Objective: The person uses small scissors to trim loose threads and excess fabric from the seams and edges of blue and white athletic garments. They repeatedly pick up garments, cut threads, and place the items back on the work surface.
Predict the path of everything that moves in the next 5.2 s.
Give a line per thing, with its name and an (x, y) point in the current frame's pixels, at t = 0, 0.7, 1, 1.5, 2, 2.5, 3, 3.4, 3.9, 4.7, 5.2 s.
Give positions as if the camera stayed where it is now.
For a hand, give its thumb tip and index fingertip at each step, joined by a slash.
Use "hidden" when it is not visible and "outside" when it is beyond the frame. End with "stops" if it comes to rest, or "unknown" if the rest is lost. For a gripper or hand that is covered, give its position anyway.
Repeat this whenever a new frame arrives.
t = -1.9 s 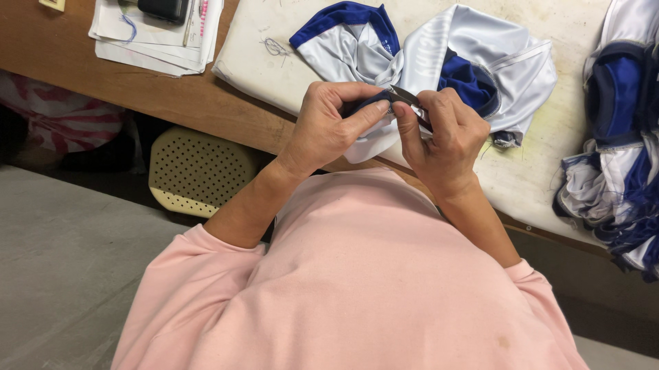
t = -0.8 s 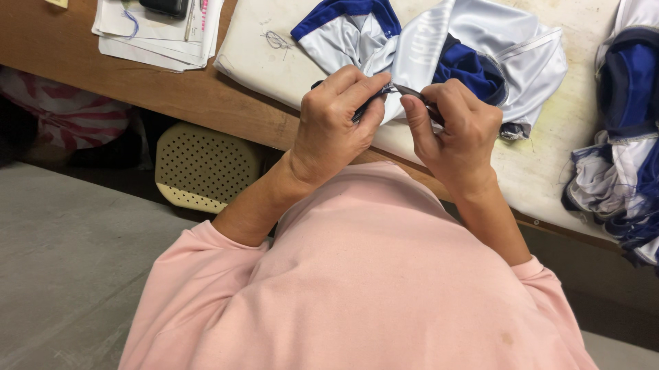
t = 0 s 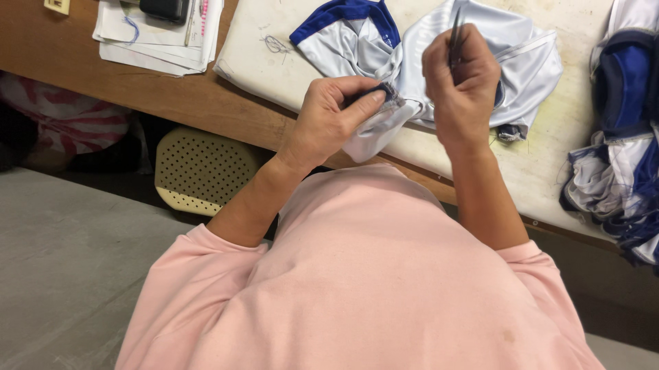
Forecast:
white and blue athletic jersey: (417, 62) (422, 59) (421, 60) (421, 60) (422, 46) (432, 53) stops
small thread scissors: (454, 43) (414, 98) (415, 96) (418, 96) (420, 100) (428, 107) (435, 103) (428, 103) (426, 108) (426, 107) (448, 90)
right hand: (418, 62)/(422, 64) (397, 91)/(419, 100) (395, 92)/(419, 95) (401, 90)/(417, 97) (396, 90)/(411, 80) (396, 94)/(411, 91) (410, 103)/(435, 94) (407, 101)/(425, 103) (398, 100)/(409, 99) (408, 102)/(421, 105) (442, 90)/(433, 86)

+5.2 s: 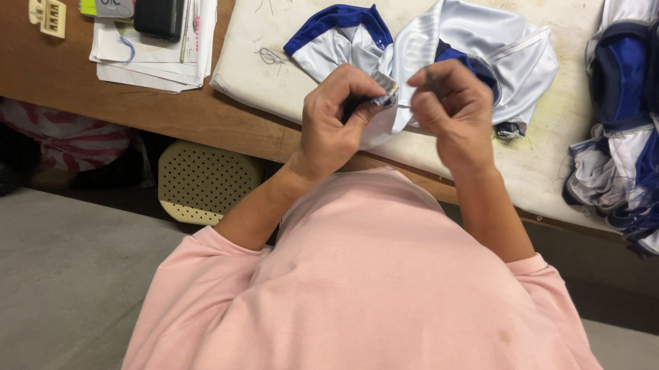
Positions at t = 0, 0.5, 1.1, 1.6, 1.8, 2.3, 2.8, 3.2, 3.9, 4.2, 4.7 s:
small thread scissors: (437, 87) (436, 112) (413, 111) (410, 110) (409, 108) (414, 90) (412, 103) (409, 101) (430, 86) (431, 95) (448, 93)
left hand: (380, 104)/(381, 97) (370, 103)/(373, 106) (371, 100)/(373, 102) (376, 99)/(377, 100) (376, 97)/(374, 100) (372, 100)/(368, 84) (365, 90)/(378, 86) (371, 90)/(383, 88) (384, 120)/(381, 108) (385, 112)/(376, 91) (392, 109)/(392, 91)
right hand: (430, 87)/(422, 84) (402, 112)/(411, 110) (403, 110)/(418, 117) (401, 107)/(418, 118) (406, 108)/(418, 118) (389, 96)/(395, 88) (395, 98)/(414, 98) (394, 99)/(410, 102) (403, 95)/(402, 85) (409, 96)/(403, 86) (433, 83)/(428, 90)

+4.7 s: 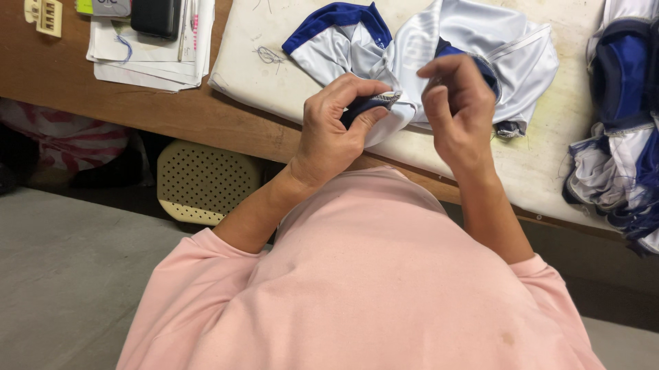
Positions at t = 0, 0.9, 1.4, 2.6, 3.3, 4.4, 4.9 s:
white and blue athletic jersey: (414, 57) (410, 58) (412, 58) (417, 60) (392, 77) (412, 92) (399, 92)
small thread scissors: (445, 90) (414, 115) (439, 114) (421, 108) (550, 91) (537, 132) (499, 131)
left hand: (388, 108)/(388, 90) (377, 102)/(369, 93) (363, 87)/(361, 85) (381, 98)/(375, 95) (270, 32)/outside (364, 78)/(367, 65) (440, 140)/(443, 129)
right hand: (429, 81)/(425, 88) (388, 105)/(396, 101) (413, 98)/(422, 107) (398, 102)/(408, 107) (519, 90)/(536, 88) (527, 133)/(540, 132) (488, 119)/(488, 105)

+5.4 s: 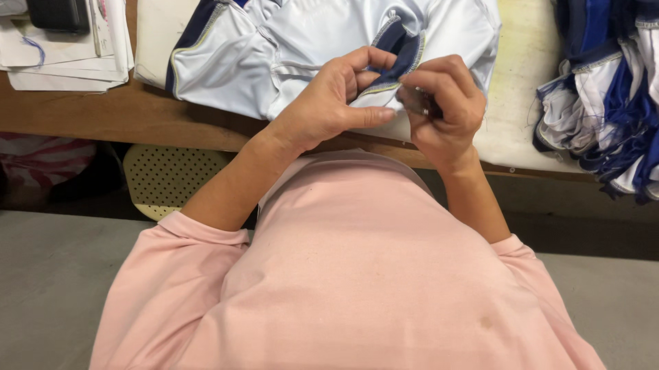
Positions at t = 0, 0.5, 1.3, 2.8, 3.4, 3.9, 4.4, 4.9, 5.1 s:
small thread scissors: (426, 103) (448, 98) (433, 106) (430, 103) (429, 100) (422, 98) (424, 99) (438, 100) (445, 100)
left hand: (393, 112)/(401, 72) (397, 95)/(402, 93) (393, 103)/(401, 98) (392, 102)/(399, 103) (394, 106)/(400, 109) (393, 103)/(399, 104) (392, 104)/(396, 104) (382, 114)/(404, 97) (388, 122)/(400, 77)
right hand: (399, 87)/(409, 82) (424, 86)/(423, 79) (422, 100)/(425, 110) (427, 92)/(428, 104) (415, 97)/(423, 101) (405, 98)/(426, 97) (410, 98)/(427, 101) (413, 106)/(417, 84) (407, 101)/(419, 88)

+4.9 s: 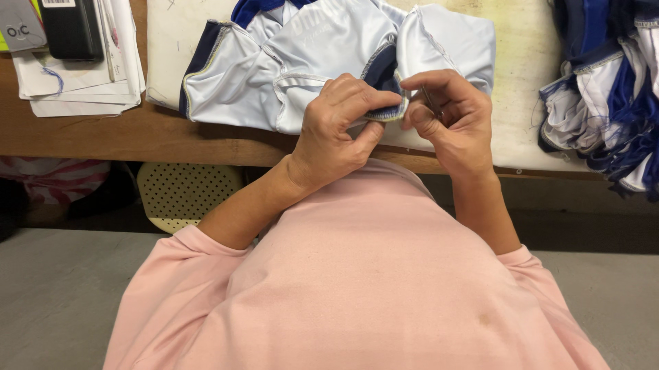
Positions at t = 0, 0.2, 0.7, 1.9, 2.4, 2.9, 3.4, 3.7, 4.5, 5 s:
white and blue athletic jersey: (337, 60) (335, 60) (342, 66) (318, 66) (331, 68) (293, 62) (291, 67) (294, 67) (290, 61) (285, 62)
small thread scissors: (432, 105) (440, 104) (449, 62) (496, 99) (496, 94) (486, 48) (469, 33) (474, 15) (451, 24) (426, 79)
left hand: (379, 120)/(398, 103) (384, 128)/(392, 85) (334, 103)/(331, 91) (170, 29)/(168, 19) (330, 41)/(325, 37) (413, 94)/(414, 86) (387, 68)/(389, 65) (405, 65)/(405, 54) (383, 89)/(412, 70) (388, 87)/(416, 42)
right hand: (408, 111)/(411, 90) (403, 106)/(414, 94) (420, 59)/(425, 53) (474, 96)/(473, 95) (463, 98)/(468, 103) (477, 55)/(458, 45) (435, 54)/(440, 53) (443, 32)/(446, 42) (426, 33)/(425, 46) (411, 77)/(430, 86)

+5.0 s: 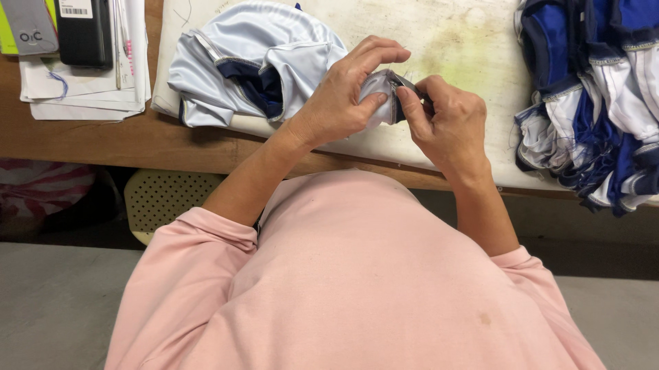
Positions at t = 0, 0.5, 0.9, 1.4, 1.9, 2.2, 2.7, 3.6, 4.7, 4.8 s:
small thread scissors: (414, 92) (431, 76) (419, 89) (418, 83) (419, 85) (429, 80) (427, 84) (452, 84) (421, 97) (421, 95)
left hand: (379, 98)/(406, 58) (389, 83)/(387, 63) (387, 73)/(393, 73) (389, 77)/(397, 76) (389, 77)/(394, 76) (388, 76)/(393, 75) (375, 60)/(373, 61) (395, 114)/(392, 80) (391, 98)/(388, 93) (392, 97)/(388, 94)
right hand: (400, 90)/(417, 99) (405, 83)/(402, 80) (408, 79)/(418, 83) (403, 80)/(419, 85) (401, 79)/(420, 86) (422, 73)/(422, 81) (401, 78)/(413, 80) (409, 83)/(422, 78) (415, 102)/(432, 95) (414, 101)/(435, 91)

